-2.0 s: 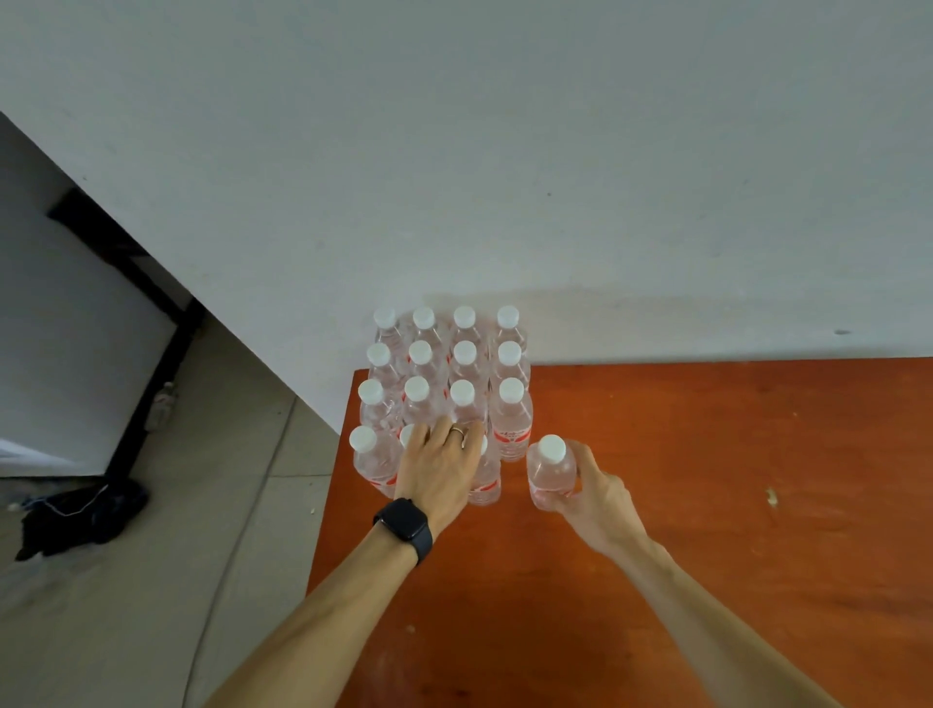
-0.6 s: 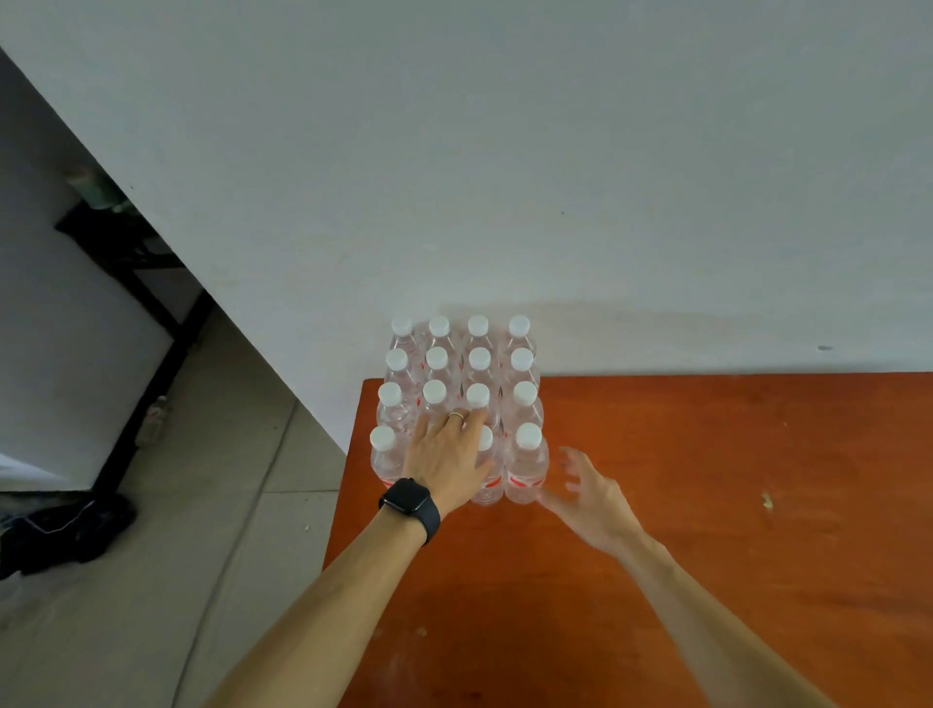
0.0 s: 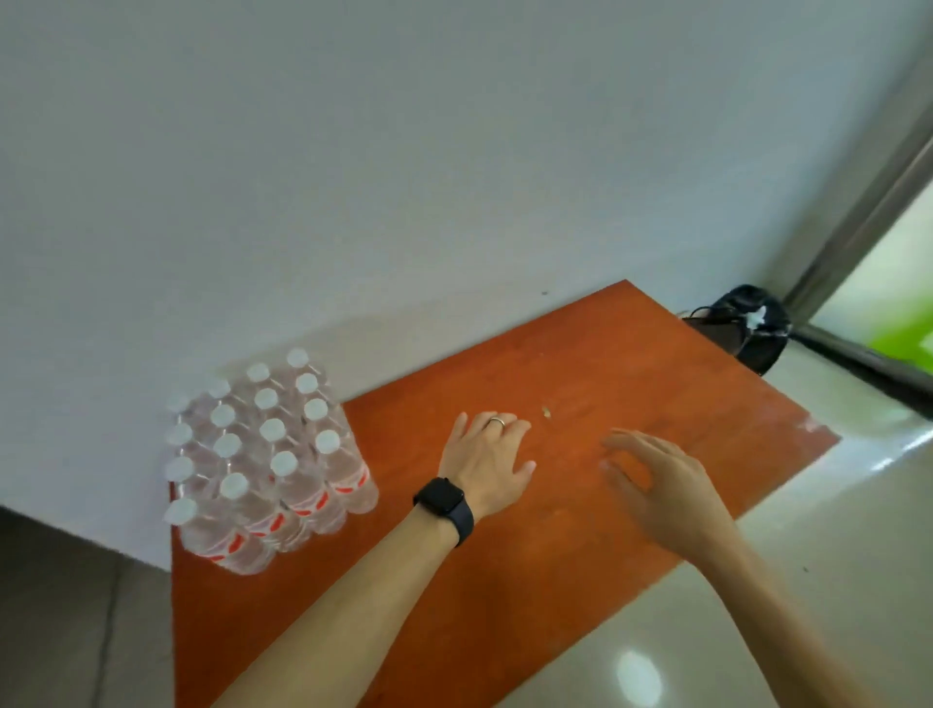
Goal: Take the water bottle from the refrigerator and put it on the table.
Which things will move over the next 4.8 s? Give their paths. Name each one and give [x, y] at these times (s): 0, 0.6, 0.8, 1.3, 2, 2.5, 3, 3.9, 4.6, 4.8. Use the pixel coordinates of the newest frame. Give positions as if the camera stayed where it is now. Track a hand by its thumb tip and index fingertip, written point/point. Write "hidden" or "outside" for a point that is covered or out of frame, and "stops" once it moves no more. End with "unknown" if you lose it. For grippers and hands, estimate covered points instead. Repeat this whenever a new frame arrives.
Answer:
left hand: [537, 454]/[529, 413] outside outside unknown
right hand: [603, 461]/[598, 435] outside unknown

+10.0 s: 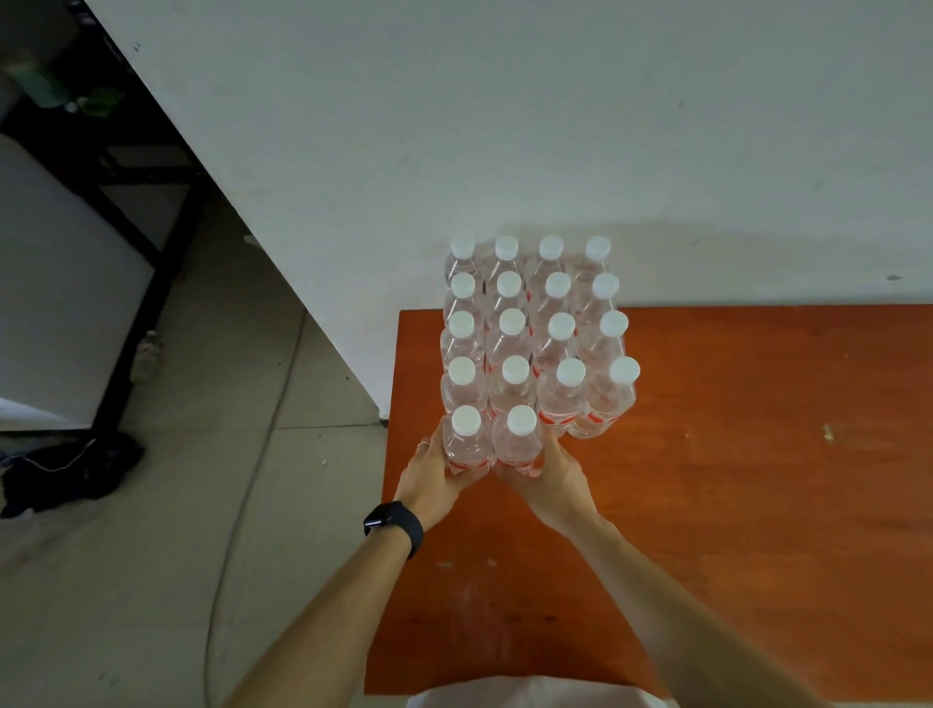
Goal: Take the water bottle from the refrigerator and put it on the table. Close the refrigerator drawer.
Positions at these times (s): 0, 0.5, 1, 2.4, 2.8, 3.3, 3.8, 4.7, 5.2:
left hand: [494, 463]/[461, 417] [498, 465]/[459, 420] [611, 535]/[597, 508] unknown
right hand: [493, 464]/[530, 407] [503, 474]/[535, 418] [696, 579]/[692, 532] unknown

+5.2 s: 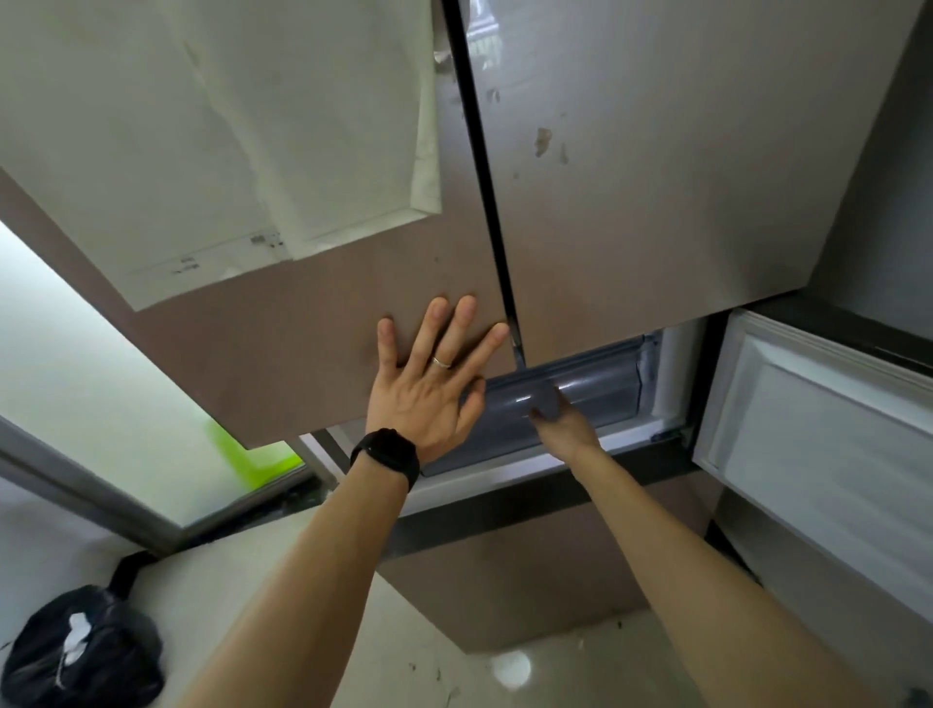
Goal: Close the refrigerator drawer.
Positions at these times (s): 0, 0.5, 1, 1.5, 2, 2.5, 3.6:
clear plastic refrigerator drawer: [525, 406] [509, 419] [509, 419] [509, 419] [509, 419] [509, 419] hidden
refrigerator compartment door with white lining: [831, 445] [831, 445] outside outside [563, 631] [531, 510] [535, 450]
left hand: [479, 376]/[495, 321] [585, 359]/[615, 258] [619, 330]/[639, 231] [581, 349]/[589, 272] [410, 372]/[419, 298] [421, 368]/[424, 300] [430, 361]/[428, 303]
right hand: [530, 405]/[543, 392] [828, 345]/[815, 337] outside [834, 454]/[864, 388] [609, 426]/[685, 386] [524, 465]/[592, 393] [525, 499]/[514, 412]

